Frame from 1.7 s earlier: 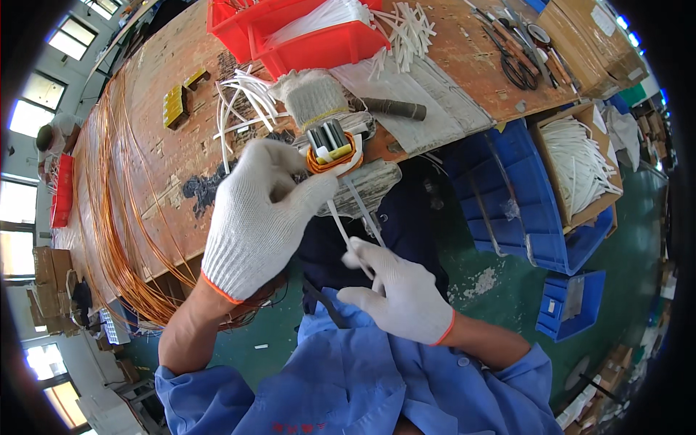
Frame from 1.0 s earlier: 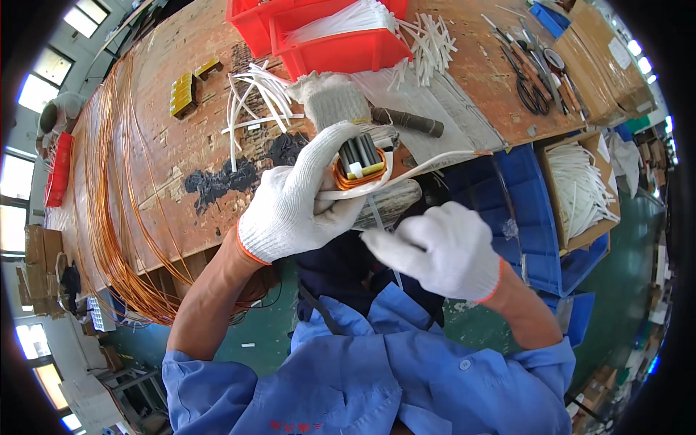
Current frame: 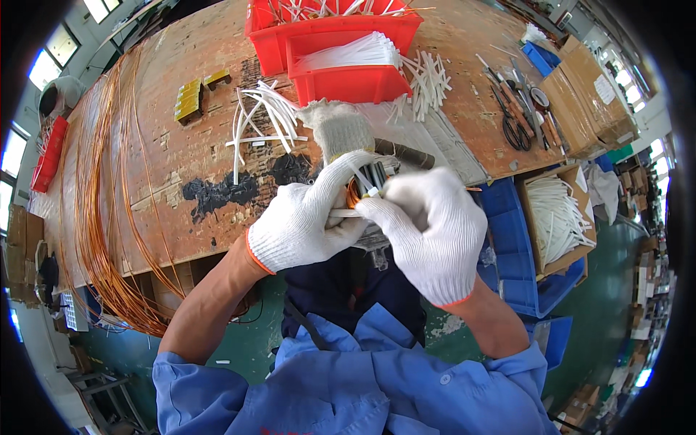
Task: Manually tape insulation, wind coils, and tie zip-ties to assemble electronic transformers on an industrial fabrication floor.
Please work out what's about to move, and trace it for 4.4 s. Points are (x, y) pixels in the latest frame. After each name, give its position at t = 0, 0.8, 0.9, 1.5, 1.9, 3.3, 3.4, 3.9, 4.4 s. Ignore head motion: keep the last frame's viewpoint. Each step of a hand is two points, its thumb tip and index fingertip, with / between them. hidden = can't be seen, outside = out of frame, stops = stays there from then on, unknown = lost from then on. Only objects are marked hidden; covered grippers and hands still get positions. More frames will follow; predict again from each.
copper-wound transformer with sleeved leads: (369, 182) (368, 184) (375, 182) (369, 180) (363, 180) (372, 182) (375, 179) (385, 174) (376, 168)
white zip tie: (367, 183) (373, 203) (377, 224) (389, 254) hidden (425, 215) (377, 267) (377, 267) (356, 287)
metal vise handle: (380, 259) (380, 259) (380, 259) (380, 259) (380, 259) hidden hidden (368, 252) (397, 252)
left hand: (353, 220)/(360, 150) (356, 220)/(357, 151) (357, 219)/(361, 151) (359, 218)/(357, 154) (358, 218)/(358, 152) (341, 210)/(367, 145) (344, 211)/(370, 144) (404, 187)/(374, 165) (393, 176)/(354, 163)
right hand: (365, 206)/(384, 191) (407, 176)/(393, 185) (394, 246)/(383, 254) (453, 207)/(446, 166) (375, 212)/(370, 197) (383, 232)/(359, 235) (460, 235)/(420, 202) (389, 239)/(374, 242) (429, 206)/(435, 181)

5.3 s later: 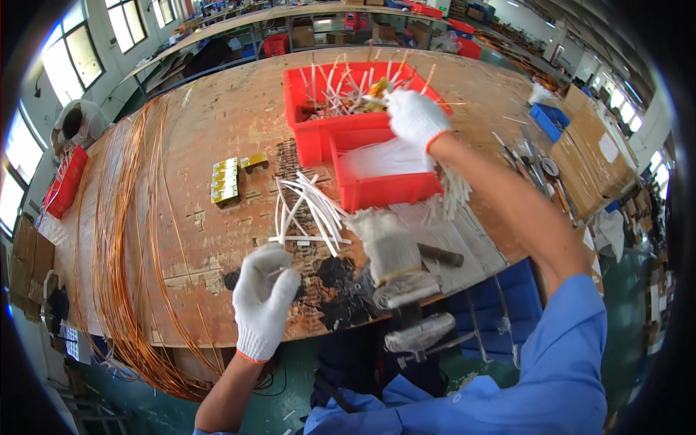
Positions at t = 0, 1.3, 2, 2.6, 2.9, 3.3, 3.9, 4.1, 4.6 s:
bare transformer core with yellow bobbin: (254, 162) (377, 285) (416, 309) (417, 308) (417, 309) (420, 317) stops
metal vise handle: (435, 349) (434, 346) (399, 348) (373, 364) (437, 351) (417, 357) stops
length of copper wire strands: hidden hidden hidden hidden hidden hidden (296, 393) (332, 395) (354, 326)
left hand: (289, 273)/(284, 257) (375, 283)/(364, 246) (402, 313)/(386, 270) (400, 311)/(384, 271) (404, 313)/(390, 274) (334, 280)/(302, 246) (229, 324)/(261, 321) (207, 301)/(233, 304) (193, 256)/(201, 255)
right hand: (393, 112)/(394, 111) (428, 354)/(425, 327) (384, 358)/(377, 347) (407, 365)/(412, 337) (433, 358)/(457, 321) (421, 356)/(424, 338) (286, 421)/(280, 372) (381, 428)/(365, 431) (524, 416)/(530, 406)

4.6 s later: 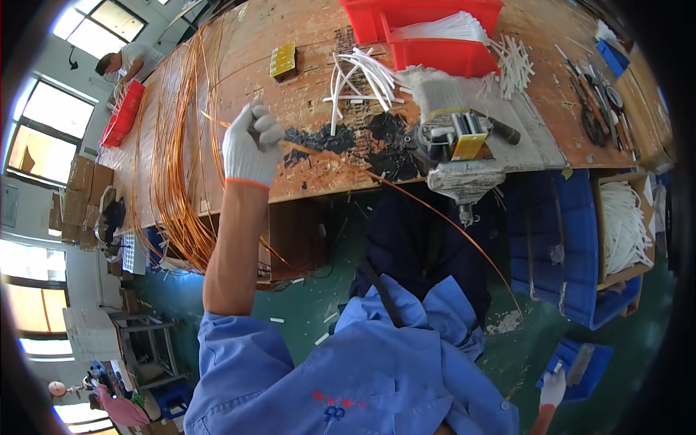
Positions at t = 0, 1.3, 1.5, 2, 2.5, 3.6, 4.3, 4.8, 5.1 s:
length of copper wire strands: (408, 194) (426, 259) (424, 235) (457, 233) (452, 253) (461, 253) (456, 260) stops
white insulation sleeve: hidden hidden hidden hidden (402, 233) (416, 237) (436, 260) stops
left hand: (248, 104)/(256, 101) (421, 243)/(430, 236) (400, 192)/(413, 191) (320, 122)/(334, 120) (423, 239)/(415, 244) (420, 246)/(427, 239) (420, 270)/(443, 240) (421, 271)/(444, 240) (431, 266)/(447, 241)
right hand: (549, 376)/(558, 368) (448, 291)/(437, 280) (444, 257)/(440, 239) (473, 256)/(462, 232) (475, 271)/(466, 248) (462, 262)/(469, 246) (458, 269)/(463, 255) stops

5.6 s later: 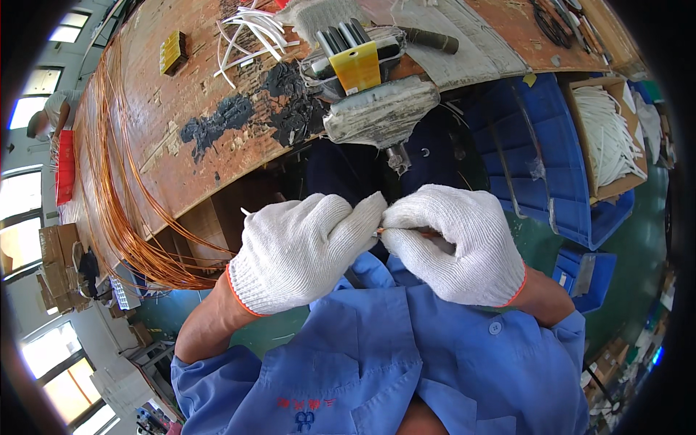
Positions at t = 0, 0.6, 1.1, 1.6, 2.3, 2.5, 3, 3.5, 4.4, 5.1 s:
white insulation sleeve: (372, 232) (374, 234) (298, 221) (345, 217) (354, 235) (341, 213) (286, 199) (313, 210) (360, 230) (366, 230)
left hand: (350, 242)/(371, 199) (352, 239)/(372, 200) (343, 233)/(346, 207) (337, 235)/(343, 202) (362, 236)/(359, 226) (361, 226)/(369, 235) (304, 204)/(317, 213) (329, 194)/(339, 214) (349, 242)/(362, 212) (350, 243)/(365, 210)
right hand: (388, 240)/(391, 225) (388, 245)/(395, 221) (405, 241)/(407, 223) (413, 239)/(414, 224) (391, 232)/(390, 216) (388, 238)/(386, 221) (397, 229)/(402, 218) (409, 229)/(398, 214) (404, 232)/(386, 209) (406, 238)/(390, 220)

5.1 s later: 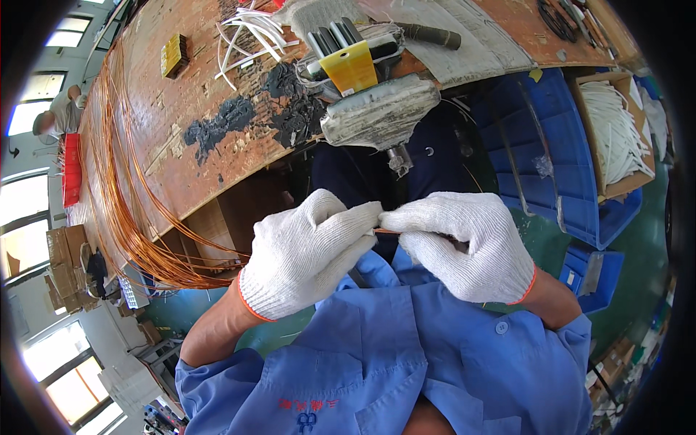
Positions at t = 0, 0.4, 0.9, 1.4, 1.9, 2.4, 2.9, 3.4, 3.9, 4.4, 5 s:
length of copper wire strands: (387, 231) (385, 231) (379, 230) (374, 228) (374, 231) (376, 233) (373, 232) (376, 234) (377, 232) (374, 243) (373, 248)
white insulation sleeve: (368, 232) (310, 221) (304, 220) (304, 220) (304, 221) (309, 222) (303, 219) (303, 220) (304, 220) (361, 244) (365, 250)
left hand: (352, 245)/(367, 212) (351, 241)/(366, 207) (345, 238)/(362, 203) (344, 234)/(361, 201) (349, 231)/(361, 197) (357, 239)/(368, 201) (353, 236)/(370, 199) (344, 248)/(360, 203) (355, 243)/(370, 198) (358, 259)/(366, 233) (363, 253)/(365, 262)
right hand: (407, 242)/(391, 223) (408, 241)/(390, 223) (403, 242)/(386, 220) (403, 245)/(382, 218) (401, 247)/(383, 221) (400, 247)/(383, 223) (400, 247)/(385, 228) (402, 242)/(383, 223) (406, 241)/(388, 221) (410, 256)/(388, 232) (407, 257)/(386, 233)

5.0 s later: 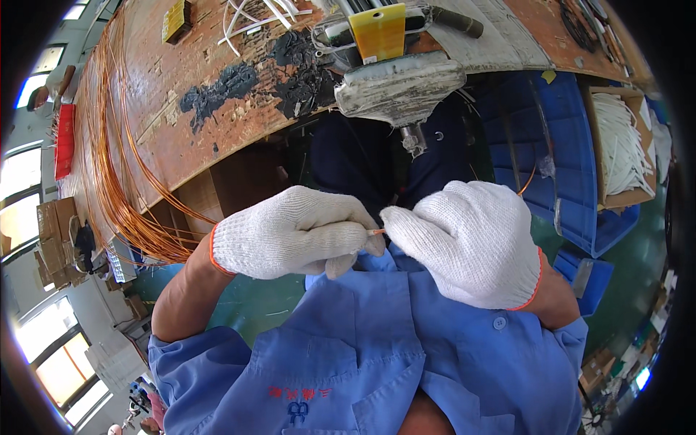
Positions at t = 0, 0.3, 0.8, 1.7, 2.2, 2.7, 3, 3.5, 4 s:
length of copper wire strands: (378, 232) (380, 247) (380, 250) (382, 261) (378, 230) (381, 258) (380, 277) (383, 232) (389, 226)
white insulation sleeve: (369, 233) (371, 250) (372, 255) (326, 267) (313, 259) (315, 273) (312, 278) (371, 234) (370, 224)
left hand: (368, 236)/(367, 245) (366, 253)/(369, 267) (377, 254)/(374, 277) (377, 264)/(383, 284) (375, 231)/(382, 265) (377, 258)/(381, 291) (375, 279)/(372, 305) (367, 250)/(363, 240) (362, 238)/(353, 222)
right hand: (413, 243)/(394, 217) (411, 246)/(392, 232) (424, 241)/(386, 233) (400, 260)/(389, 253) (401, 239)/(395, 220) (401, 260)/(395, 249) (396, 275)/(381, 266) (396, 240)/(388, 208) (397, 233)/(378, 173)

